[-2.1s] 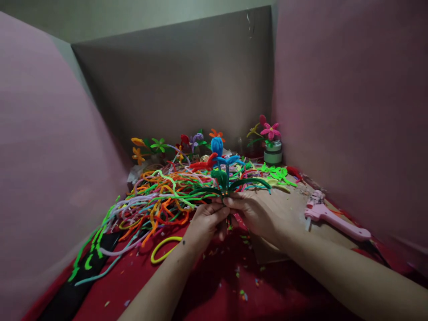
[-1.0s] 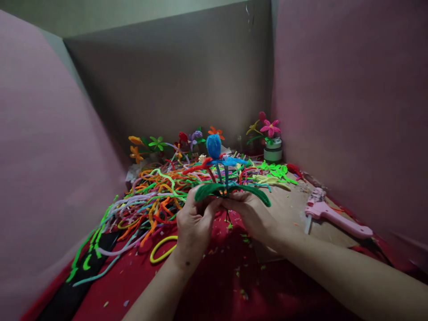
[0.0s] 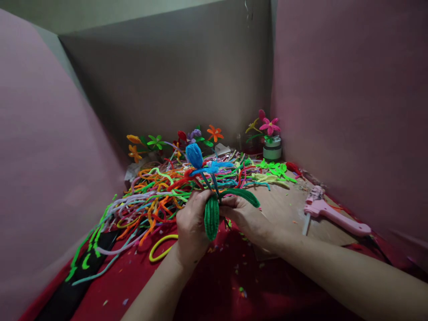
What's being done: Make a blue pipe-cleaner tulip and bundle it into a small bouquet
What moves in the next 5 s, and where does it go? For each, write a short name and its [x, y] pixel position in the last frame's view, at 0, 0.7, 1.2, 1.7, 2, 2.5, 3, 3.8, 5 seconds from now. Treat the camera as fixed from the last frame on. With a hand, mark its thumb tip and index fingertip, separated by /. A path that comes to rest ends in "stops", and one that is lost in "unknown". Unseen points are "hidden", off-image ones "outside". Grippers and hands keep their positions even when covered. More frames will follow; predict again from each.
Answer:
blue and red pipe-cleaner bouquet with green leaves: [211, 184] [209, 184] [219, 172] [214, 174] [214, 175] [210, 176] [203, 176] [199, 179] [196, 179]
roll of green floral tape: hidden hidden hidden hidden hidden hidden [252, 226] [258, 218] hidden
left hand: [215, 207]/[216, 195] [213, 204]/[216, 194] [218, 196]/[217, 203] [222, 199]/[220, 209] [224, 205]/[222, 218] [225, 205]/[225, 221] [221, 201]/[226, 205] [213, 197]/[216, 199] [212, 196]/[216, 199]
right hand: [215, 207]/[210, 211] [215, 209]/[214, 212] [222, 196]/[226, 209] [220, 203]/[222, 199] [221, 210]/[220, 205] [220, 210]/[216, 203] [220, 206]/[214, 199] [257, 219]/[246, 207] [224, 205]/[221, 212]

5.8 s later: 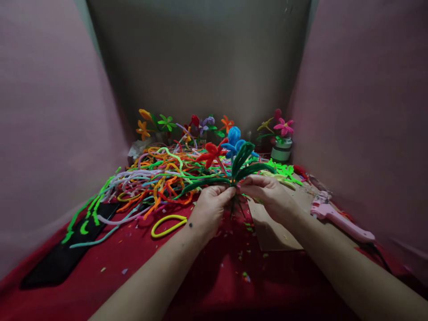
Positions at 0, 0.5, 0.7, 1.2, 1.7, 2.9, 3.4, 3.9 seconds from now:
blue and red pipe-cleaner bouquet with green leaves: [231, 167] [236, 170] [238, 171] [242, 170] [248, 171] [253, 167] [269, 177] [271, 176]
left hand: [241, 187]/[244, 194] [246, 192]/[248, 197] [246, 194]/[249, 199] [248, 197]/[248, 201] [250, 198]/[248, 201] [247, 194]/[245, 199] [256, 201]/[254, 207] [255, 205]/[247, 217]
right hand: [241, 188]/[242, 192] [241, 191]/[245, 198] [239, 191]/[248, 200] [244, 194]/[241, 195] [246, 188]/[240, 191] [247, 194]/[245, 200] [250, 203]/[250, 201] [249, 207]/[250, 205]

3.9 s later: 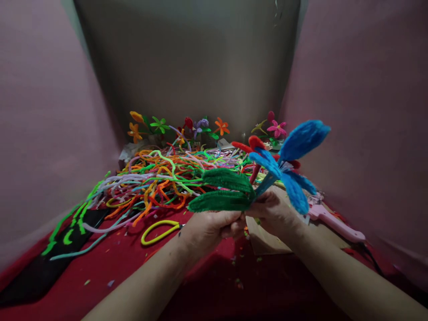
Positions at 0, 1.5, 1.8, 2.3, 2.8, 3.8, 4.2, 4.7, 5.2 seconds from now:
blue and red pipe-cleaner bouquet with green leaves: [262, 179] [240, 165] [239, 164] [239, 165] [236, 165] [242, 165] [237, 162] [243, 172] [252, 177]
left hand: [245, 210]/[238, 222] [234, 194]/[234, 197] [239, 191]/[230, 192] [240, 191]/[232, 191] [242, 191]/[233, 190] [240, 192]/[244, 188] [239, 189]/[235, 197] [239, 202]/[236, 206] [245, 209]/[241, 213]
right hand: [240, 211]/[242, 210] [236, 191]/[233, 195] [238, 188]/[240, 198] [239, 187]/[236, 190] [242, 192]/[244, 195] [242, 189]/[243, 192] [238, 192]/[237, 190] [244, 198]/[240, 194] [244, 206]/[246, 203]

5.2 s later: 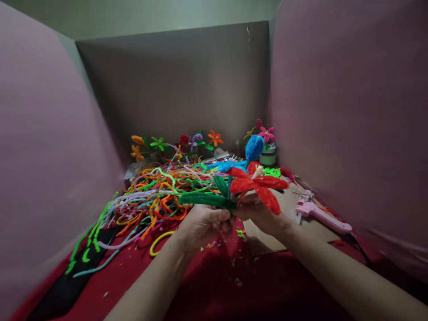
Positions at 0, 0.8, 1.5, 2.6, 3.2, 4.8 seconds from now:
blue and red pipe-cleaner bouquet with green leaves: [238, 185] [241, 180] [240, 180] [225, 179] [224, 179] [214, 189]
left hand: [233, 214]/[231, 218] [231, 203]/[233, 207] [233, 208]/[228, 212] [229, 211]/[230, 222] [228, 212]/[229, 219] [220, 225]/[221, 230]
right hand: [233, 211]/[236, 209] [234, 202]/[234, 206] unknown

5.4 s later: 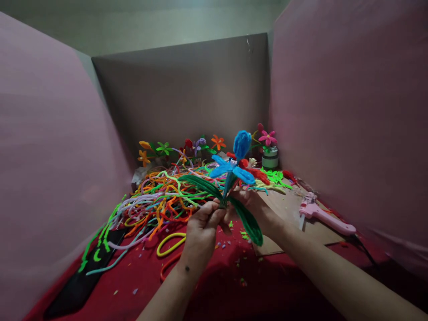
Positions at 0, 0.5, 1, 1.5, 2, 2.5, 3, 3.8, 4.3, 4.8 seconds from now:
blue and red pipe-cleaner bouquet with green leaves: [229, 183] [225, 178] [224, 177] [223, 175] [218, 174] [222, 178] [224, 177] stops
left hand: [225, 209]/[226, 219] [223, 207]/[224, 215] [221, 205]/[222, 214] [222, 203]/[223, 208] [220, 201]/[220, 210] [221, 204]/[222, 215] [223, 203]/[223, 212] [224, 203]/[225, 211] [221, 201]/[221, 210] [221, 201]/[222, 210]
right hand: [225, 206]/[232, 209] [224, 202]/[223, 199] [222, 205]/[219, 203] unknown

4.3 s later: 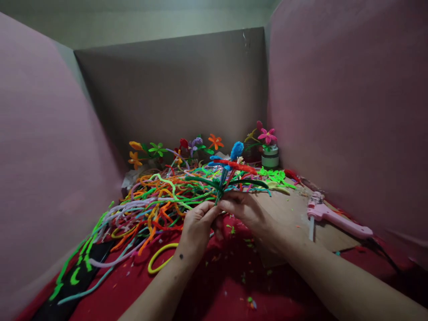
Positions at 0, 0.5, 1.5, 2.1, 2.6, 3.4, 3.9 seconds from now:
left hand: [222, 206]/[222, 217] [222, 206]/[224, 216] [222, 206]/[224, 216] [225, 208]/[228, 217] [231, 215]/[231, 221] [218, 204]/[223, 213] [227, 210]/[229, 218]

